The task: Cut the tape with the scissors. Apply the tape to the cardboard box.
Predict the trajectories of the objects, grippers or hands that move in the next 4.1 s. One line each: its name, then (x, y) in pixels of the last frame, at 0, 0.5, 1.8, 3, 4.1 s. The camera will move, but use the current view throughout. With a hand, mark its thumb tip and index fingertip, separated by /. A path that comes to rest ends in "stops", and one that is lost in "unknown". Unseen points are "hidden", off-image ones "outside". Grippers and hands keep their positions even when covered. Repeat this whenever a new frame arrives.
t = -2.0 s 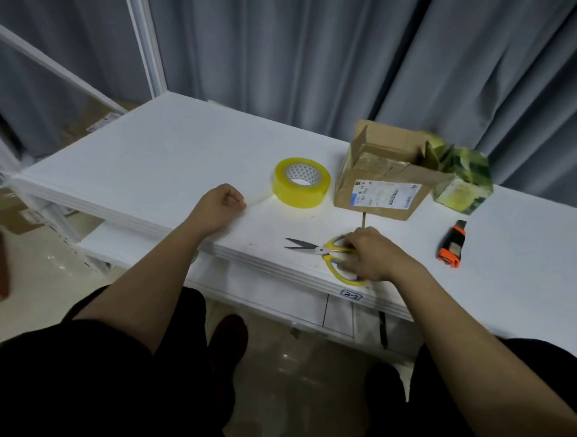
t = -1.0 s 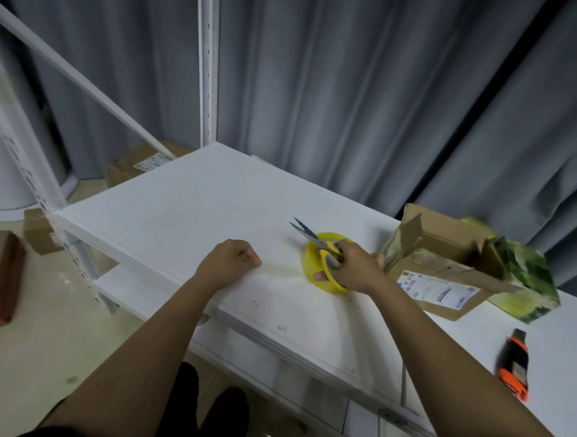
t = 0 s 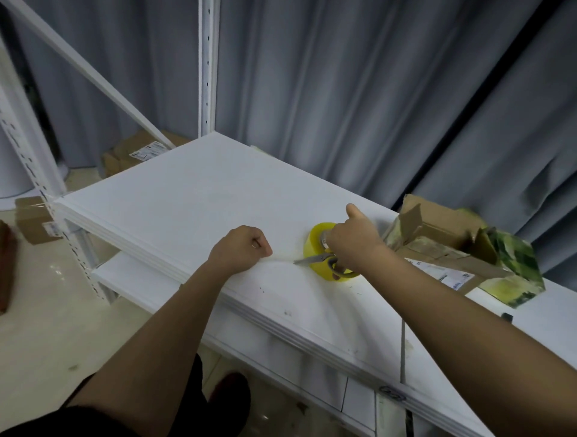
yellow-handled scissors: (326, 258) (331, 263) (405, 340) stops
brown cardboard box with white label: (438, 250) (438, 250) (438, 250) (443, 253) (424, 256)
cut strip of clear tape: (285, 259) (270, 237) (484, 268) (480, 257) (464, 251)
left hand: (265, 249)/(269, 254) (256, 223)/(258, 229) (490, 265)/(471, 248) (459, 247)/(450, 252) (447, 246)/(453, 255)
right hand: (337, 241)/(342, 250) (326, 282)/(344, 261) (495, 277)/(489, 278) (500, 261)/(512, 247) (470, 253)/(485, 238)

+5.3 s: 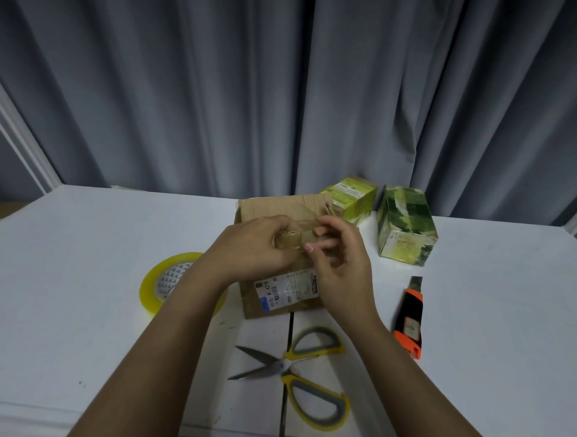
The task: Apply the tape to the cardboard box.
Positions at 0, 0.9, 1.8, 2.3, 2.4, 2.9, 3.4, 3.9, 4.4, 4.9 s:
brown cardboard box with white label: (285, 256) (286, 255) (288, 255) (291, 255) (292, 255) (298, 255) (297, 258) stops
cut strip of clear tape: (299, 238) (300, 239) (308, 240) (309, 249) (311, 250) (311, 250) (311, 256) (305, 255) (306, 256) (306, 251)
left hand: (301, 248)/(305, 236) (297, 244)/(298, 217) (306, 235)/(302, 222) (305, 230)/(300, 210) (305, 230)/(298, 210) (307, 227)/(300, 212) (307, 232)/(297, 210) (289, 265)/(284, 255) (301, 261)/(296, 234) (298, 253)/(290, 241)
right hand: (308, 242)/(317, 217) (303, 249)/(314, 223) (306, 247)/(314, 223) (300, 246)/(335, 213) (295, 254)/(341, 212) (302, 274)/(285, 271) (335, 256)/(336, 235) (316, 249)/(320, 248) (318, 250)/(319, 248) (317, 259)/(323, 263)

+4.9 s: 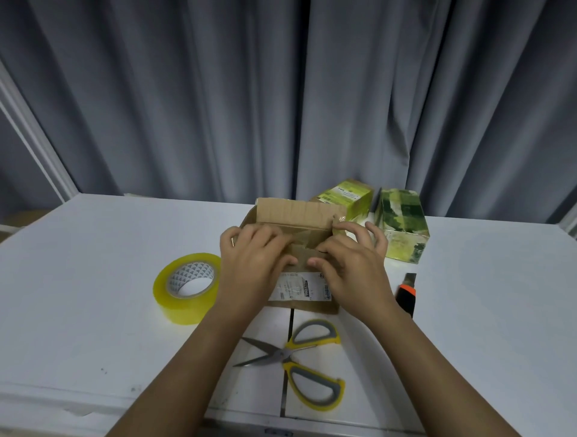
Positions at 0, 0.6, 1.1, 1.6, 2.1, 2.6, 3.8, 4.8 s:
cut strip of clear tape: (303, 249) (295, 244) (307, 265) (305, 269) (296, 256) (296, 256) hidden hidden
left hand: (294, 249)/(287, 240) (266, 244)/(281, 231) (296, 260)/(305, 252) (302, 275)/(309, 230) (248, 245)/(256, 246) (258, 233)/(245, 209) (296, 264)/(290, 225) (194, 308)/(195, 287)
right hand: (312, 255)/(317, 259) (312, 257)/(316, 263) (313, 266)/(315, 267) (322, 273)/(318, 266) (333, 255)/(325, 254) (316, 238)/(323, 193) (303, 264)/(312, 233) (235, 315)/(227, 295)

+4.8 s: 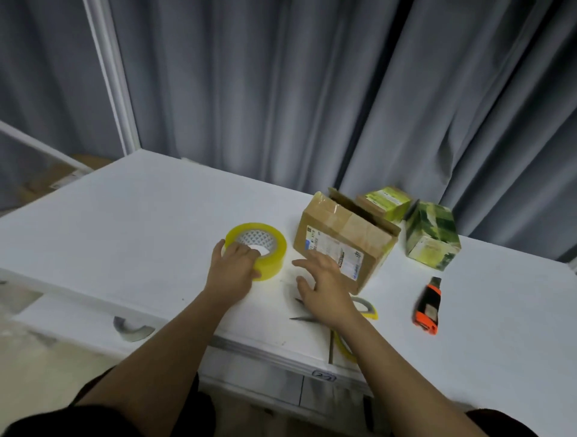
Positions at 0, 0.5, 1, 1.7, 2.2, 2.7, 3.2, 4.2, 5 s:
yellow tape roll: (256, 250) (244, 270) (247, 269) (231, 260) (245, 256) (264, 259) (269, 262) (321, 265) (390, 267)
brown cardboard box with white label: (346, 241) (346, 241) (346, 241) (346, 241) (346, 241) (346, 241) (346, 241) (350, 240) (453, 219)
left hand: (258, 265)/(258, 249) (246, 258)/(252, 261) (249, 271)/(252, 246) (240, 272)/(241, 242) (250, 256)/(244, 268) (280, 278)/(270, 261) (282, 263)/(271, 237) (324, 230)/(323, 235) (387, 211)/(385, 215)
right hand: (299, 276)/(292, 259) (268, 251)/(262, 239) (265, 279)/(264, 253) (255, 252)/(252, 253) (269, 242)/(265, 238) (298, 254)/(297, 257) (303, 246)/(302, 249) (371, 238)/(367, 233) (397, 269)/(373, 279)

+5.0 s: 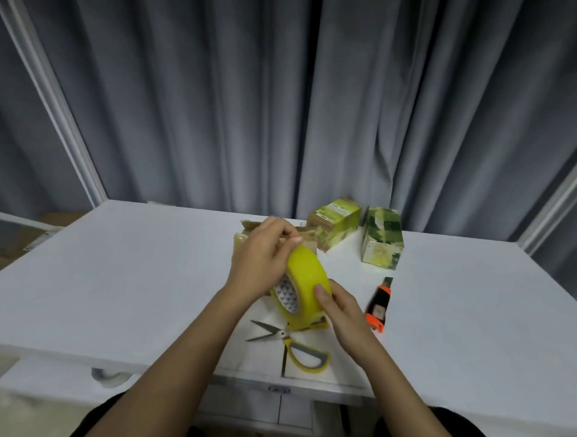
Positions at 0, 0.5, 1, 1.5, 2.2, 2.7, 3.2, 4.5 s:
yellow tape roll: (301, 287) (342, 267) (331, 225) (308, 223) (302, 226) (302, 224) (303, 222) (289, 228)
brown cardboard box with white label: (275, 248) (275, 248) (265, 244) (266, 251) (263, 250) (264, 252) (272, 253) (267, 256)
left hand: (299, 236)/(296, 240) (272, 196)/(270, 199) (275, 234)/(251, 199) (260, 244)/(246, 212) (236, 217)/(236, 218) (235, 218)/(237, 218) (241, 218)/(240, 219) (217, 224)/(217, 235)
right hand: (314, 286)/(304, 296) (331, 230)/(339, 221) (300, 197)/(310, 201) (277, 196)/(287, 202) (291, 193)/(287, 189) (296, 194)/(304, 204) (293, 193)/(302, 204) (271, 202)/(287, 210)

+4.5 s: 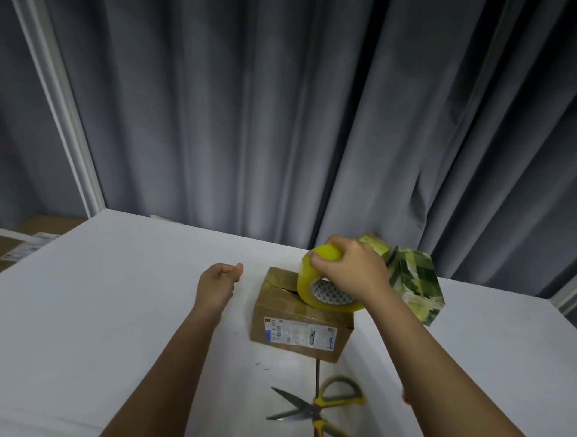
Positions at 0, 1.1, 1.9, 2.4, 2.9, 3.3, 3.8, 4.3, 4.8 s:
yellow tape roll: (330, 282) (327, 282) (329, 284) (332, 276) (400, 324) (390, 334) (383, 336) (380, 335) (372, 346)
brown cardboard box with white label: (302, 315) (301, 316) (300, 318) (306, 319) (314, 317) (314, 315) (314, 314) (320, 316) (310, 307)
left hand: (238, 262)/(237, 276) (260, 277)/(259, 305) (264, 271)/(271, 273) (302, 316)/(292, 266) (303, 318)/(296, 274) (302, 317)/(296, 271) (336, 330)/(349, 291) (320, 293)/(281, 269) (314, 289)/(292, 257)
right hand: (312, 249)/(328, 258) (308, 250)/(323, 253) (308, 249)/(325, 257) (350, 250)/(343, 261) (367, 291)/(384, 300) (355, 298)/(374, 300) (354, 298)/(372, 298) (353, 298)/(371, 302) (370, 323)/(365, 307)

